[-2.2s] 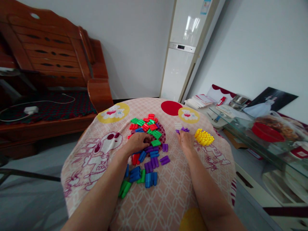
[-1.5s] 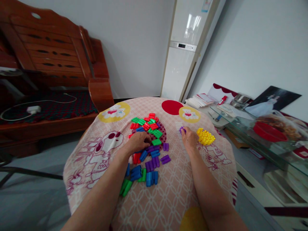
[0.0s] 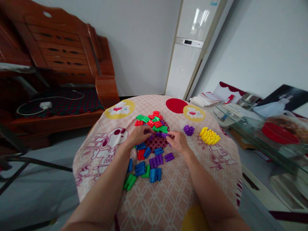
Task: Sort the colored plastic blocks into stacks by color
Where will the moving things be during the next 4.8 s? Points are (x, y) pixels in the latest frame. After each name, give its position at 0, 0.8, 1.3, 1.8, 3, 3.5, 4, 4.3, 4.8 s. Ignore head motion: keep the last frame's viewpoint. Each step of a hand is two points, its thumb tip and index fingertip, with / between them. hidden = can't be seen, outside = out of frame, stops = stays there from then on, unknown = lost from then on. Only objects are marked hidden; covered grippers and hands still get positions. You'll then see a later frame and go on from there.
purple plastic block: (165, 135) (165, 137) (190, 127) (198, 129) hidden hidden hidden hidden hidden
purple plastic block: hidden hidden (161, 135) (161, 135) (164, 136) (181, 132) (186, 139) (184, 129) hidden
left hand: (151, 135)/(154, 134) (159, 139)/(161, 136) (159, 136)/(159, 136) (159, 136)/(159, 136) (162, 138)/(163, 137) (158, 135)/(160, 134) (155, 136)/(161, 134) (157, 136)/(160, 134) (159, 135)/(163, 132)
right hand: (167, 137)/(165, 138) (166, 138)/(167, 140) (187, 126)/(186, 127) (198, 127)/(199, 128) (164, 138)/(161, 137) (181, 132)/(180, 131) (187, 137)/(186, 138) (185, 130)/(184, 131) (171, 133)/(169, 134)

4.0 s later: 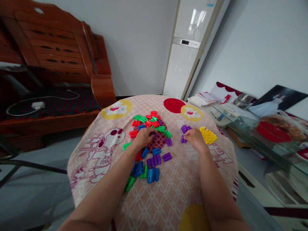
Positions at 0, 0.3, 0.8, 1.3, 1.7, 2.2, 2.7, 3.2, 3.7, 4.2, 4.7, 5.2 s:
purple plastic block: (184, 139) (182, 129) hidden hidden hidden hidden hidden hidden hidden hidden hidden hidden
purple plastic block: hidden hidden (159, 135) (164, 137) (182, 130) (182, 130) hidden hidden hidden hidden hidden hidden
purple plastic block: (168, 142) (168, 142) (168, 142) (168, 142) (168, 142) (168, 142) (168, 142) (168, 142) (169, 135) (192, 133) (190, 131) hidden
left hand: (153, 136)/(159, 135) (155, 136)/(158, 134) (157, 135)/(161, 132) (161, 134)/(161, 130) (160, 135)/(161, 133) (159, 135)/(160, 133) (159, 135)/(160, 133) (158, 135)/(159, 133) (158, 135)/(160, 133) (158, 135)/(160, 134) (157, 134)/(158, 133) (137, 126)/(140, 123)
right hand: (185, 136)/(183, 137) (183, 130)/(182, 131) (168, 133)/(167, 134) (168, 137)/(164, 134) (186, 131)/(183, 128) (185, 130)/(184, 131) (176, 134)/(172, 134) (173, 134)/(174, 138) (171, 138)/(171, 137) (194, 131)/(193, 132) (189, 127)/(188, 129) (169, 130)/(167, 132)

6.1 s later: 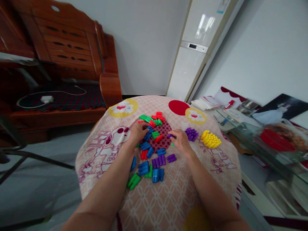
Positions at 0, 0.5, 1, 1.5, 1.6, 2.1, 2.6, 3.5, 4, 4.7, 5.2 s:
purple plastic block: (170, 135) (188, 132) hidden hidden hidden hidden hidden hidden hidden hidden hidden
purple plastic block: (155, 163) (155, 163) (155, 163) (154, 164) (155, 164) (177, 139) (206, 131) (199, 139) hidden hidden hidden
purple plastic block: (171, 158) (171, 158) (171, 158) (171, 158) (171, 158) (171, 158) (171, 158) (171, 158) (171, 158) (188, 133) (189, 137)
green plastic block: (173, 144) (180, 142) stops
right hand: (172, 137)/(167, 135) (188, 134)/(187, 133) (180, 137)/(180, 139) (156, 168)/(154, 165) (157, 167)/(155, 165) (179, 138)/(178, 136) (203, 133)/(206, 127) (199, 135)/(198, 140) (183, 142)/(182, 143) (186, 140)/(189, 141) (189, 137)/(193, 140)

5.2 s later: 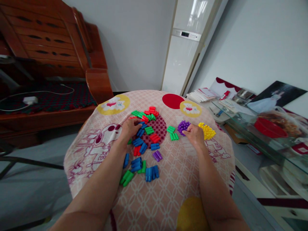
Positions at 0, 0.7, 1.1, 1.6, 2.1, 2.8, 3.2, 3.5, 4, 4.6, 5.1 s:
purple plastic block: (157, 155) (160, 141) (191, 129) (190, 129) hidden hidden hidden hidden hidden hidden hidden
green plastic block: (174, 137) (174, 137) (174, 137) (174, 137) (173, 137) (174, 140) (176, 145) (176, 145) (200, 139) (214, 144) (215, 145)
green plastic block: (149, 130) (149, 130) (149, 130) (149, 130) (149, 130) (151, 132) (150, 131) (149, 130) (149, 128) (185, 131) (212, 145)
left hand: (140, 125)/(142, 122) (141, 125)/(142, 122) (141, 125)/(141, 122) (141, 125)/(142, 121) (143, 125)/(143, 122) (151, 134)/(154, 130) (150, 130)/(152, 127) (149, 127)/(151, 124) (148, 126)/(150, 122) (184, 130)/(185, 126) (209, 145)/(214, 142)
right hand: (183, 131)/(187, 133) (160, 145)/(158, 143) (190, 128)/(188, 129) (189, 127)/(188, 130) (174, 132)/(174, 134) (172, 139)/(175, 137) (172, 142)/(177, 141) (171, 144)/(175, 143) (199, 137)/(199, 137) (214, 143)/(213, 141) (227, 143)/(217, 141)

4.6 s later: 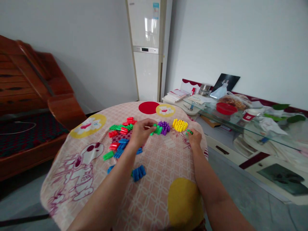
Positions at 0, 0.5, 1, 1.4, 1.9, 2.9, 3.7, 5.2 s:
green plastic block: (150, 132) (150, 132) (150, 132) (152, 132) (168, 128) (186, 134) hidden hidden
green plastic block: (157, 130) (187, 134) (187, 134) (187, 134) (187, 134) hidden hidden hidden
left hand: (155, 128)/(156, 125) (185, 135)/(188, 132) (173, 127)/(175, 123) (150, 133)/(149, 132) (166, 128)/(165, 126) (188, 142)/(186, 133) (124, 119)/(116, 119) (121, 172)/(111, 153)
right hand: (188, 132)/(188, 131) (197, 129)/(191, 130) (195, 130)/(190, 131) stops

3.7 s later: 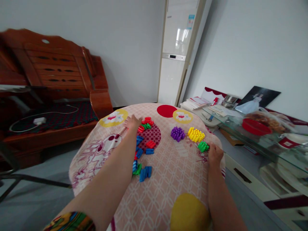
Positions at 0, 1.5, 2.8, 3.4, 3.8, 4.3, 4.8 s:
green plastic block: hidden (143, 137) hidden (195, 142) (200, 146) hidden hidden
green plastic block: hidden hidden hidden (143, 136) (143, 136) (143, 136) (155, 131)
left hand: (143, 117)/(136, 115) (132, 166)/(127, 145) (148, 131)/(147, 129) (189, 142)/(192, 140) (196, 146)/(199, 143) (179, 131)/(181, 127) (145, 137)/(145, 134)

